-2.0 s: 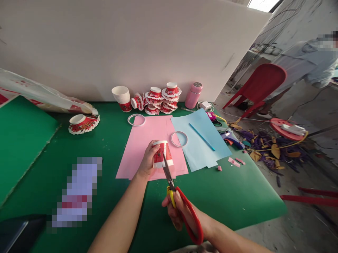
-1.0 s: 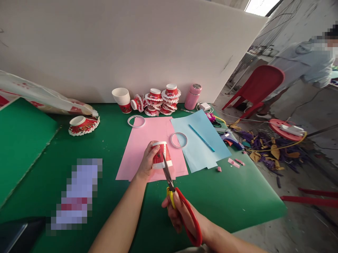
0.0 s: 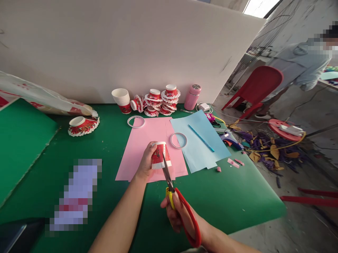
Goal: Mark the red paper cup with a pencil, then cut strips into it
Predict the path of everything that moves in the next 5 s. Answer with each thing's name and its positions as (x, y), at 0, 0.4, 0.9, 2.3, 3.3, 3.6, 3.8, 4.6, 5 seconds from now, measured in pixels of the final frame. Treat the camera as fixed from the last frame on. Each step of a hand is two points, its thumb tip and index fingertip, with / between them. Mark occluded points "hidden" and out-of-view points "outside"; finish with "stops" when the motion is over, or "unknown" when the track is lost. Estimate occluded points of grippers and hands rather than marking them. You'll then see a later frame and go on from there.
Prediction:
right hand: (175, 189)/(163, 206) (176, 188)/(163, 206) (177, 189)/(163, 207) (176, 190)/(165, 209) (175, 192)/(167, 209) (175, 191)/(167, 212) (174, 191)/(168, 212) (174, 192)/(172, 215) (174, 191)/(169, 211)

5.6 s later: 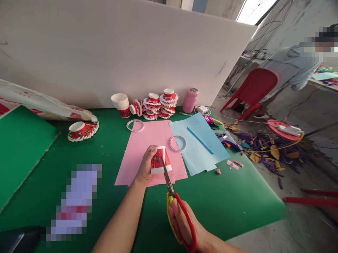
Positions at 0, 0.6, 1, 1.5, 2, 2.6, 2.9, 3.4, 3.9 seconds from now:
red and yellow scissors: (173, 197) (172, 197) (172, 197) (172, 195) (172, 196) (172, 194) (171, 200) (186, 200) (184, 206)
left hand: (157, 148)/(157, 150) (157, 148)/(158, 150) (158, 148)/(158, 150) (159, 149)/(158, 150) (158, 148)/(158, 151) (159, 148)/(162, 147) (151, 144)/(157, 145) (149, 145)/(156, 144) (154, 146)/(157, 147)
right hand: (173, 194)/(172, 219) (175, 196)/(168, 216) (176, 195)/(168, 215) (173, 193)/(169, 215) (172, 194)/(169, 217) (172, 194)/(172, 218) (174, 199)/(172, 221) (187, 221)/(180, 223) (185, 206)/(180, 228)

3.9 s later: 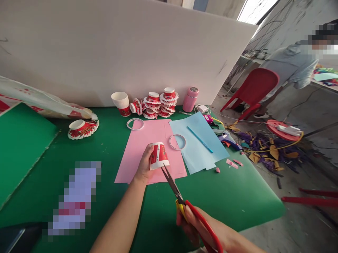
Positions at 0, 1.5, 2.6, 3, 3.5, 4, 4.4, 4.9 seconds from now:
red and yellow scissors: (183, 203) (172, 194) stops
right hand: (184, 203)/(179, 225) (174, 193)/(165, 211) (174, 194)/(162, 214) (174, 194)/(163, 212) (175, 195)/(164, 213) (173, 196)/(165, 214) (173, 197)/(166, 214) (173, 193)/(168, 216)

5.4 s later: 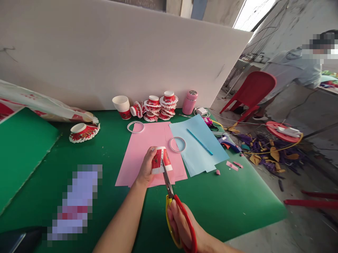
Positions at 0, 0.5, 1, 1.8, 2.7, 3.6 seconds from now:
right hand: (171, 197)/(170, 223) (171, 197)/(172, 223) (174, 194)/(168, 218) (176, 197)/(168, 219) (175, 195)/(168, 215) (171, 197)/(173, 220)

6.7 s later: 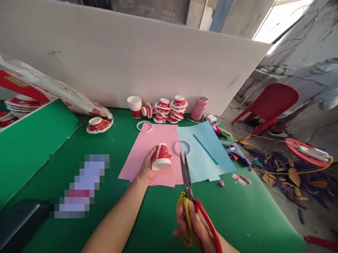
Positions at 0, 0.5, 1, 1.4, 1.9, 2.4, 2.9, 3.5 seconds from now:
red and yellow scissors: (190, 200) (185, 210) (175, 196) stops
right hand: (192, 214)/(177, 218) (188, 207)/(178, 234) (180, 194)/(167, 214) (180, 194)/(166, 215) (179, 195)/(165, 214) stops

